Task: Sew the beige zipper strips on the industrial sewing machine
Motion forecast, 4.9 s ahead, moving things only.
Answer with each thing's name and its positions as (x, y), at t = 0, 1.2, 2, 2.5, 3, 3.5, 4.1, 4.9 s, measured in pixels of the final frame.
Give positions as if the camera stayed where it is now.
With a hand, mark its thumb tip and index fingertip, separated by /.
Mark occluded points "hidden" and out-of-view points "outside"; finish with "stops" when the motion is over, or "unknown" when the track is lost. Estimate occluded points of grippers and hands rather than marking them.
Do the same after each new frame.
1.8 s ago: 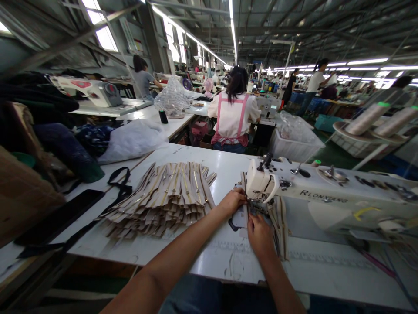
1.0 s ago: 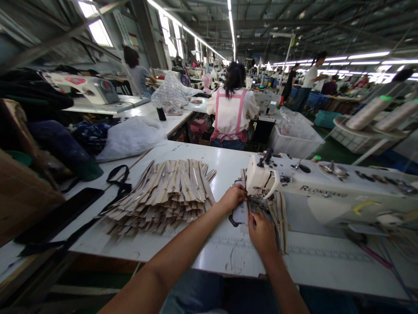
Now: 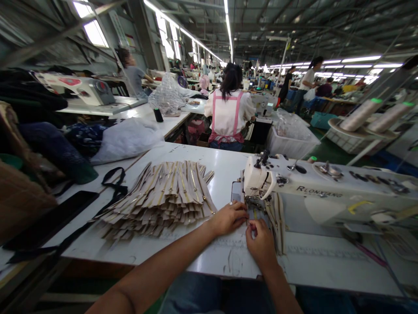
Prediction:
beige zipper strip: (248, 218) (245, 211) (244, 203) (242, 204) (226, 198) (263, 222) (245, 225) (248, 237)
left hand: (246, 220)/(249, 219) (246, 218)/(250, 216) (243, 214)/(248, 200) (243, 213)/(246, 198) (236, 233)/(238, 232) (258, 220)/(268, 223) (240, 209)/(244, 203) (245, 214)/(244, 216)
right hand: (251, 227)/(248, 224) (250, 219)/(247, 220) (249, 215)/(246, 207) (248, 218)/(242, 211) (251, 216)/(245, 210) (249, 217)/(245, 212) (244, 216)/(243, 216) (249, 215)/(246, 212)

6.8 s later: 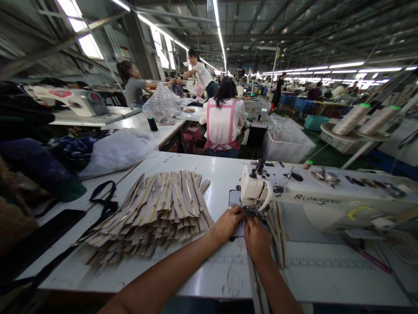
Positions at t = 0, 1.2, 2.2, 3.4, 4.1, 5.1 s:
beige zipper strip: (252, 270) (250, 269) (250, 258) (242, 238) (199, 203) hidden
left hand: (245, 219)/(249, 219) (245, 220)/(251, 219) (244, 224)/(248, 223) (243, 221)/(246, 221) (193, 199)/(202, 197) (246, 236)/(247, 233)
right hand: (249, 222)/(245, 218) (252, 232)/(249, 224) (251, 227)/(244, 226) (247, 222)/(244, 216) (242, 227)/(238, 220) (279, 238)/(286, 235)

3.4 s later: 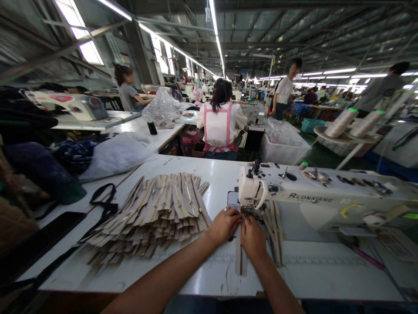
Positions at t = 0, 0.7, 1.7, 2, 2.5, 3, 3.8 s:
beige zipper strip: (240, 237) (198, 202) hidden hidden hidden hidden hidden
beige zipper strip: hidden hidden (275, 231) (297, 235) (241, 232) (236, 228) (236, 218)
left hand: (240, 221)/(244, 221) (192, 198)/(200, 197) (243, 233)/(244, 231) (270, 264)/(269, 256) (243, 234)/(243, 244) (237, 216)/(239, 226) (237, 221)/(240, 222)
right hand: (245, 221)/(242, 216) (239, 226)/(236, 220) (276, 237)/(282, 234) (303, 245)/(303, 243) (253, 244)/(248, 254) (237, 238)/(232, 246) (244, 229)/(241, 229)

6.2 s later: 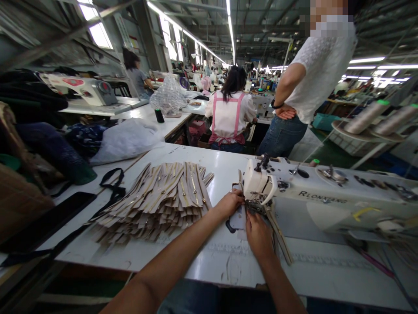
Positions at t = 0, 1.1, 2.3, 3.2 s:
beige zipper strip: (246, 204) (245, 206) (246, 217) (244, 212)
left hand: (244, 203)/(245, 207) (243, 205)/(244, 208) (246, 221)/(250, 220) (244, 218)/(249, 209)
right hand: (250, 218)/(247, 211) (251, 221)/(246, 216) (252, 229)/(247, 228) (248, 219)/(246, 210)

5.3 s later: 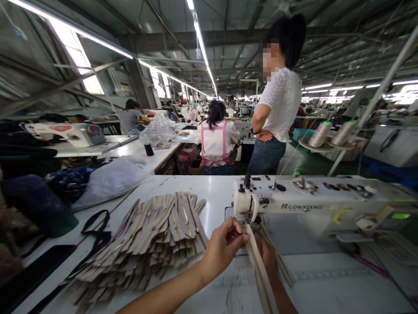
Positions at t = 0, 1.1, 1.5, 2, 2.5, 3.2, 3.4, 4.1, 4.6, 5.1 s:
beige zipper strip: (260, 270) (255, 291) (255, 292) (256, 292) (254, 293) (252, 292) (252, 293) (246, 271) (242, 255) (241, 256)
left hand: (248, 236)/(240, 236) (240, 240)/(246, 238) (240, 237)/(245, 238) (240, 234)/(245, 235) (241, 236)/(244, 235) (241, 238)/(249, 236) (241, 238)/(249, 236) (240, 239)/(244, 240) (239, 238)/(243, 236) (239, 238)/(243, 235)
right hand: (256, 236)/(245, 235) (247, 241)/(242, 238) (247, 242)/(242, 238) (246, 240)/(242, 237) (245, 239)/(242, 234) (250, 257)/(245, 251) (250, 257)/(244, 253) (246, 241)/(241, 241) (244, 238)/(241, 233) (244, 239)/(241, 233)

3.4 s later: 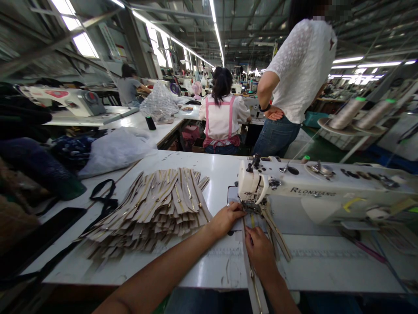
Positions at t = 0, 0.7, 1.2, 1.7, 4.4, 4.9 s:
beige zipper strip: (250, 263) (245, 245) (242, 231) (241, 231) hidden hidden
beige zipper strip: (278, 234) (278, 234) (278, 234) (278, 234) hidden (227, 234)
right hand: (249, 233)/(244, 229) (246, 219)/(241, 218) (245, 216)/(242, 211) (245, 217)/(242, 211) unknown

